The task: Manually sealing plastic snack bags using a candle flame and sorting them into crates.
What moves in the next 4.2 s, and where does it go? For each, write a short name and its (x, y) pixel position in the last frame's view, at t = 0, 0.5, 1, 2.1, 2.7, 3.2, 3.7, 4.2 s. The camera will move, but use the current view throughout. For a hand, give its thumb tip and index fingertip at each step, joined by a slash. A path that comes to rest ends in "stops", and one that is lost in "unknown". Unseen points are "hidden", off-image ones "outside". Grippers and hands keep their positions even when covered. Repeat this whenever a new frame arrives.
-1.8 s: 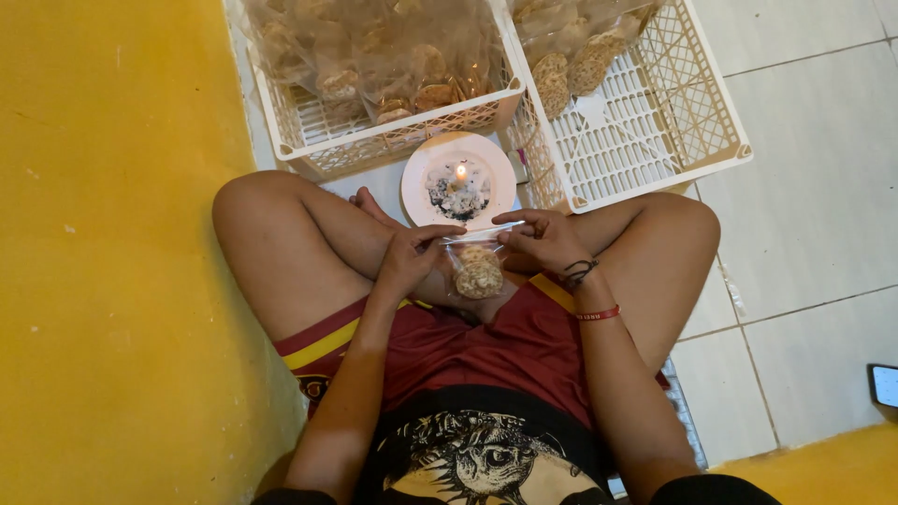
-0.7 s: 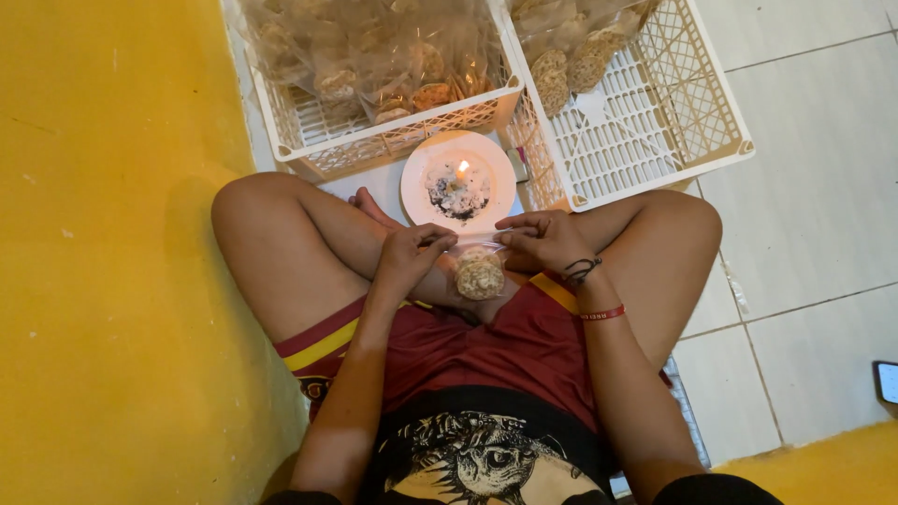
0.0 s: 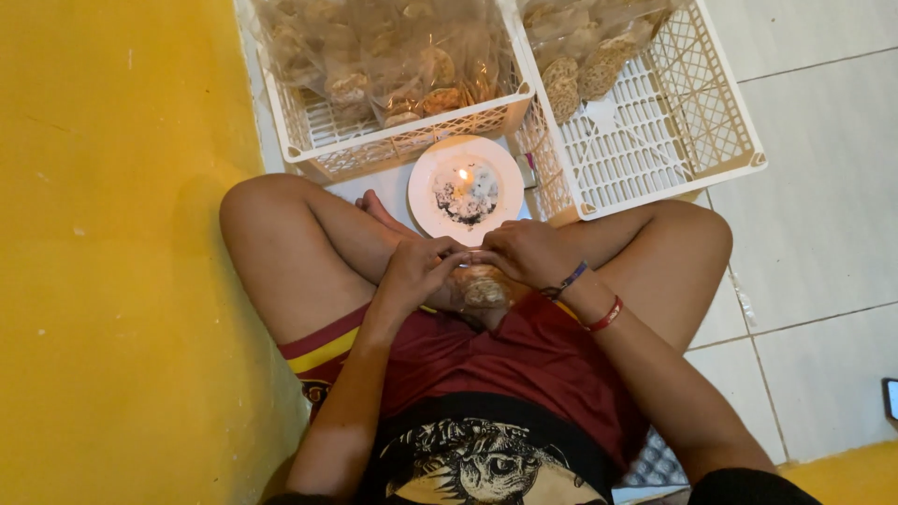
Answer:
clear plastic bag of round crackers: (483, 288) (485, 291) (486, 288) (486, 246) (491, 242) (490, 214) (491, 208) (493, 197)
left hand: (464, 257)/(468, 258) (467, 267)/(464, 278) (465, 269)/(465, 272) (456, 212)/(458, 213) (463, 207)/(464, 209) (457, 185)/(456, 186) (458, 186)/(463, 188) (464, 179)/(464, 181)
right hand: (480, 259)/(496, 256) (501, 272)/(514, 273) (511, 266)/(519, 272) (516, 206)/(511, 207) (522, 200)/(522, 199) (519, 179)/(521, 179) (518, 173)/(522, 170) (527, 164)/(547, 175)

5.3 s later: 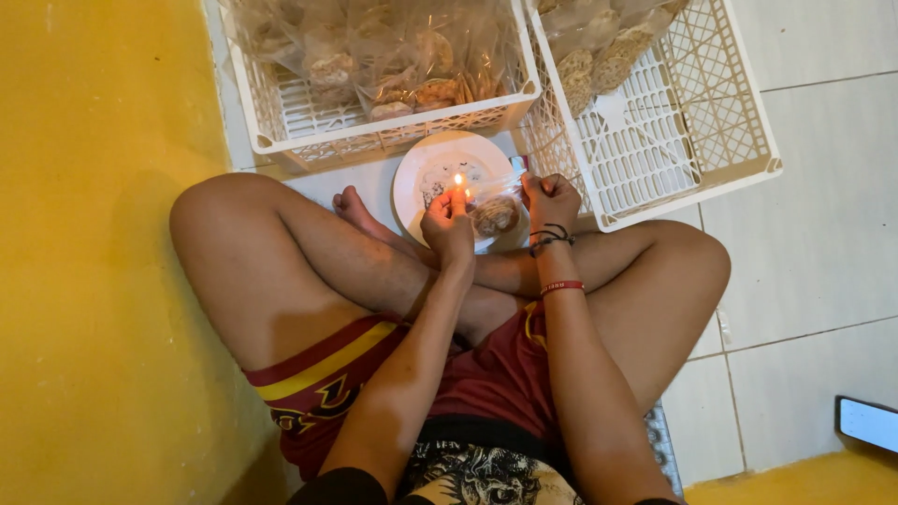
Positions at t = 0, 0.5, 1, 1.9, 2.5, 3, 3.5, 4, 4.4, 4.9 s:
clear plastic bag of round crackers: (494, 212) (484, 215) (471, 220) (506, 216) (500, 213) (496, 212) (488, 211) (477, 211) (465, 212) (457, 211)
left hand: (458, 189)/(461, 193) (447, 194)/(449, 196) (435, 203)/(412, 213) (476, 190)/(455, 206) (466, 190)/(448, 208) (457, 191)/(442, 209) (448, 189)/(435, 207) (440, 193)/(424, 210) (429, 197)/(413, 216) (416, 196)/(402, 216)
right hand: (528, 175)/(548, 191) (518, 176)/(538, 193) (502, 183)/(524, 202) (542, 178)/(560, 198) (536, 176)/(554, 195) (531, 176)/(550, 196) (525, 172)/(541, 191) (509, 171)/(531, 191) (500, 176)/(523, 197) (486, 182)/(509, 201)

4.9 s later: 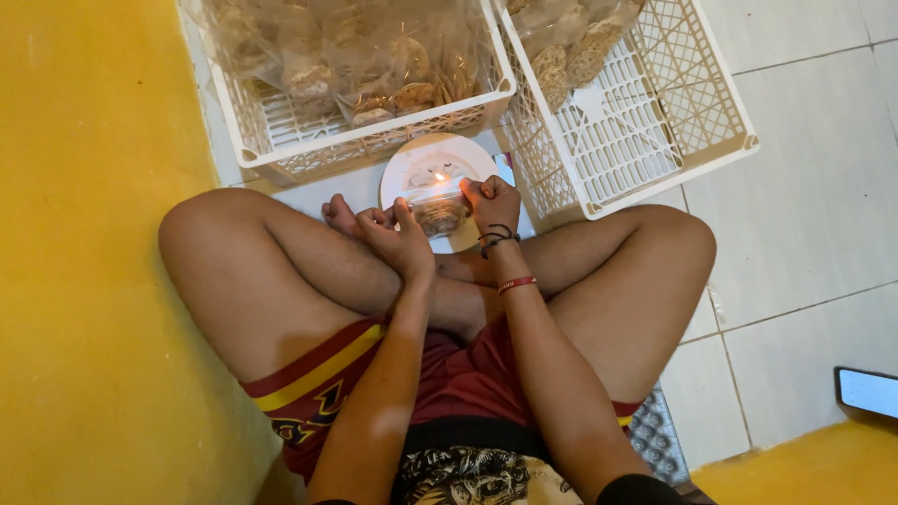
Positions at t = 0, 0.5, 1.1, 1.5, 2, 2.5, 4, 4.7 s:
clear plastic bag of round crackers: (438, 212) (424, 217) (422, 218) (439, 222) (481, 223) (509, 291) (579, 356) (588, 353)
left hand: (395, 200)/(382, 221) (385, 209)/(371, 228) (389, 219)/(374, 239) (403, 216)/(389, 236) (461, 215)/(437, 252) (489, 281)/(452, 335) (569, 355)/(540, 387) (572, 352)/(534, 393)
right hand: (465, 182)/(489, 199) (448, 186)/(473, 203) (437, 187)/(468, 199) (469, 190)/(499, 212) (551, 200)/(559, 195) (577, 241)/(567, 205) (598, 368)/(599, 364) (613, 354)/(613, 358)

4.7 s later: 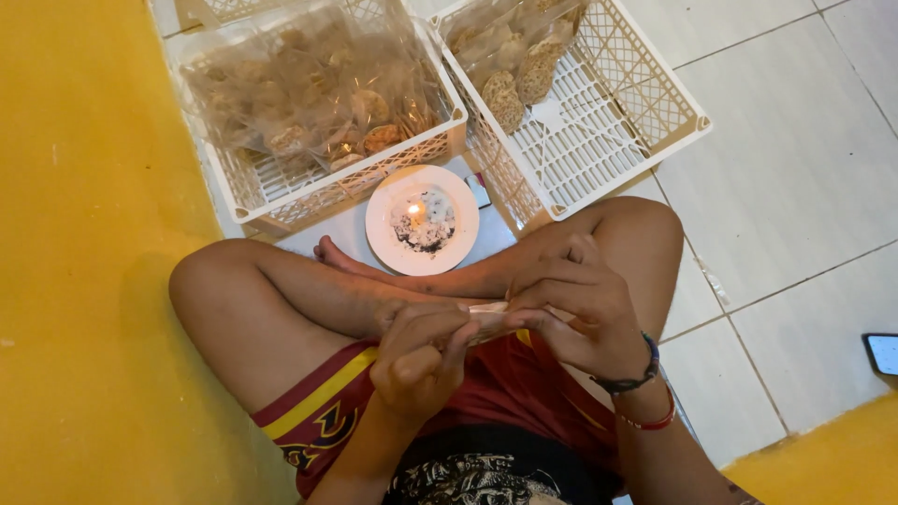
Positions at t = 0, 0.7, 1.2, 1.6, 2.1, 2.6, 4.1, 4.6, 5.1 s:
clear plastic bag of round crackers: (490, 321) (476, 302) (480, 308) (482, 296) (493, 252) (493, 218) (557, 49) (559, 53) (552, 47)
left hand: (477, 323)/(444, 361) (441, 321)/(398, 372) (446, 321)/(409, 370) (454, 308)/(414, 363) (463, 271)/(429, 292) (466, 252)/(452, 215) (475, 292)/(464, 271) stops
right hand: (512, 319)/(512, 323) (500, 333)/(497, 280) (519, 302)/(517, 302) (517, 298)/(515, 296) (496, 278)/(486, 236) (531, 221)/(522, 206) (581, 23)/(583, 20) (581, 30)/(570, 44) (573, 22)/(574, 24)

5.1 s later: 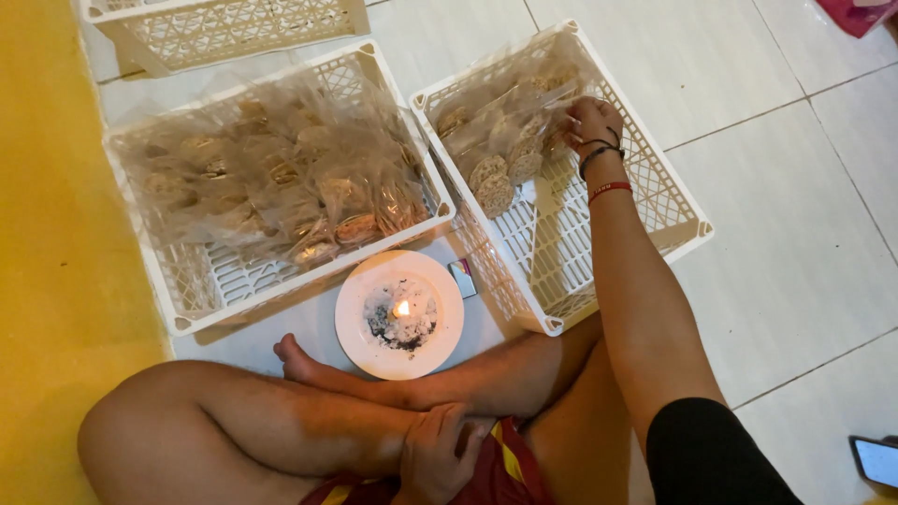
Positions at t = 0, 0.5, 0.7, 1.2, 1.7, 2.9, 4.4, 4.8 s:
clear plastic bag of round crackers: (171, 213) (171, 213) (171, 213) (171, 213) (171, 213) (171, 213) (177, 198) (122, 247)
left hand: (480, 431)/(468, 409) (481, 432)/(471, 413) (481, 433)/(472, 415) (484, 431)/(472, 412) (483, 429)/(472, 412) (482, 431)/(473, 416) (134, 228)/(136, 224) (20, 256)/outside
right hand: (582, 102)/(583, 102) (568, 107)/(569, 106) (552, 108)/(549, 106) (512, 129)/(509, 129) (585, 132)/(593, 119) (585, 152)/(590, 133) (559, 300)/(558, 287) (580, 318)/(580, 302)

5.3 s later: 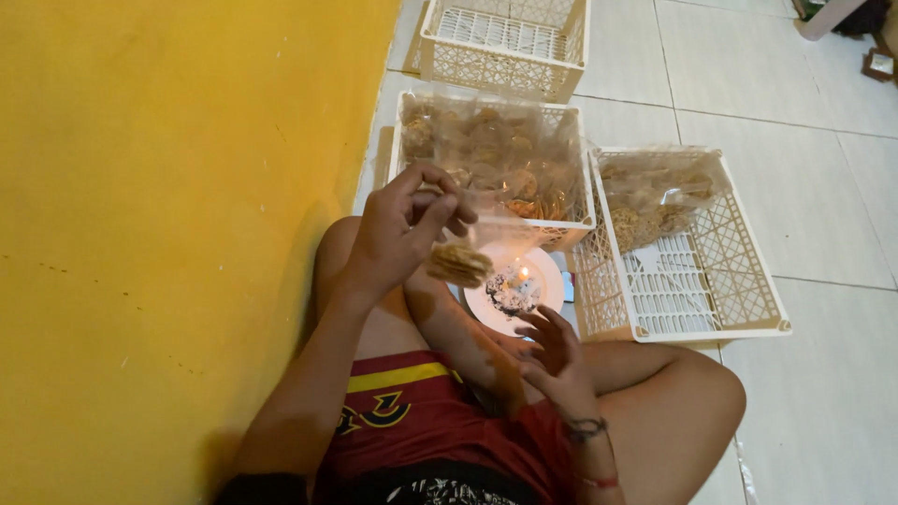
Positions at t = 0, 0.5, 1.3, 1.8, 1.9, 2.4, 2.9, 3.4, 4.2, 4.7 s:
clear plastic bag of round crackers: (457, 258) (476, 326) (466, 339) (459, 335) (461, 334) (451, 331) (454, 338) (475, 331) (507, 357) (506, 343)
left hand: (451, 207)/(452, 195) (419, 317)/(440, 287) (463, 367)/(461, 302) (453, 343)/(458, 307) (459, 349)/(467, 314) (472, 379)/(458, 316) (482, 388)/(474, 349) (510, 376)/(481, 319) (518, 377)/(494, 330) (517, 370)/(510, 342)
right hand: (519, 372)/(539, 308) (447, 347)/(495, 303) (439, 385)/(466, 314) (427, 381)/(469, 296) (432, 376)/(457, 315) (447, 373)/(451, 328) (466, 393)/(463, 339) (498, 385)/(490, 346) (526, 380)/(526, 345) (519, 359)/(522, 342)

